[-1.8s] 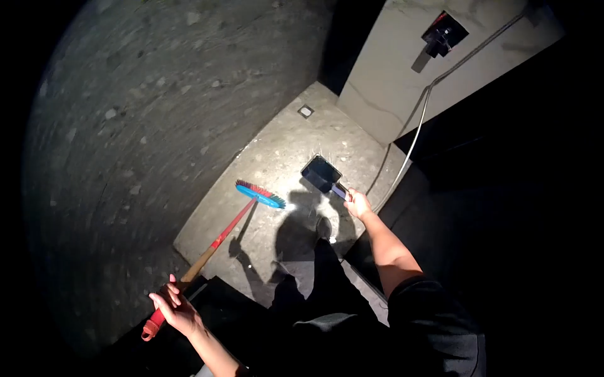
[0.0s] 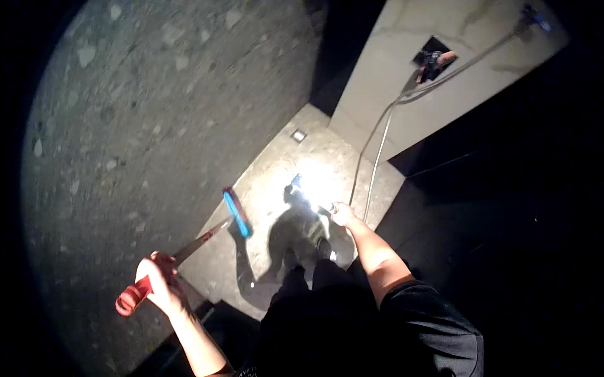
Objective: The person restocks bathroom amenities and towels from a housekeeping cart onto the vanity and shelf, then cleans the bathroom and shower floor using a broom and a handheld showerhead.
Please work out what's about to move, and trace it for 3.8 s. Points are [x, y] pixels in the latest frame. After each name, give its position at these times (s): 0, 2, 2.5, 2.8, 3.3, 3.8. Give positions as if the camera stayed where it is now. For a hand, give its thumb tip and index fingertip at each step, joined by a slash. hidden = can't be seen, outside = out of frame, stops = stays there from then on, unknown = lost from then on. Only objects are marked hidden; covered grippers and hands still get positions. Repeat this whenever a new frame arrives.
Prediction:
broom with red handle and blue head: [196, 245] [321, 197] [203, 207] [308, 222] [290, 258] [219, 342]
left hand: [149, 258]/[164, 273] [216, 181]/[226, 188] [205, 211]/[202, 216] [197, 218]/[190, 228] [233, 282]/[246, 288] outside

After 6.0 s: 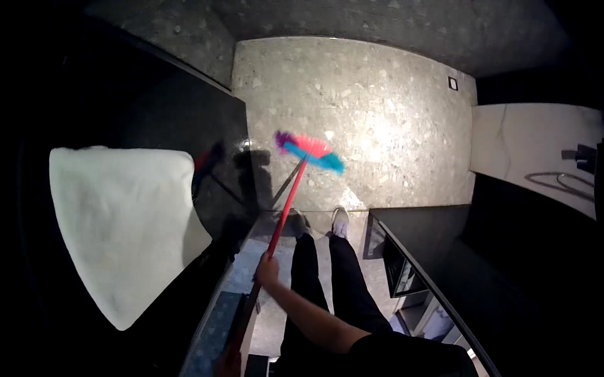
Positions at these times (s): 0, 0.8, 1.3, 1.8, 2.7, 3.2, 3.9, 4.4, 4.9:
broom with red handle and blue head: [276, 238] [374, 202] [427, 179] [381, 158] [268, 116] [426, 67] [468, 96] [540, 131] [538, 102]

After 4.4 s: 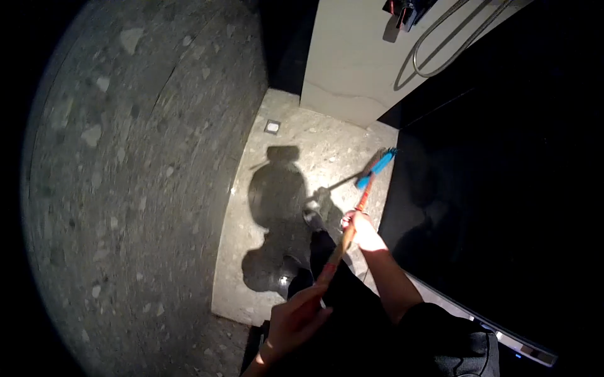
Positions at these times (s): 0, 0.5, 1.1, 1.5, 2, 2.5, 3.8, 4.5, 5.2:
broom with red handle and blue head: [353, 224] [310, 117] [326, 109] [256, 88] [234, 120] [266, 92] [272, 200] [434, 371] [450, 371]
left hand: [326, 316]/[320, 299] [306, 76]/[309, 86] [317, 80]/[320, 85] [203, 63]/[206, 79] [244, 92]/[227, 99] [279, 91]/[263, 86] [229, 226]/[221, 228] outside [504, 326]/[505, 321]
right hand: [349, 212]/[347, 213] [305, 129]/[308, 130] [329, 121]/[330, 121] [255, 107]/[255, 109] [241, 138]/[240, 140] [269, 103]/[274, 109] [267, 194]/[266, 196] [405, 348]/[418, 345] [456, 365]/[452, 364]

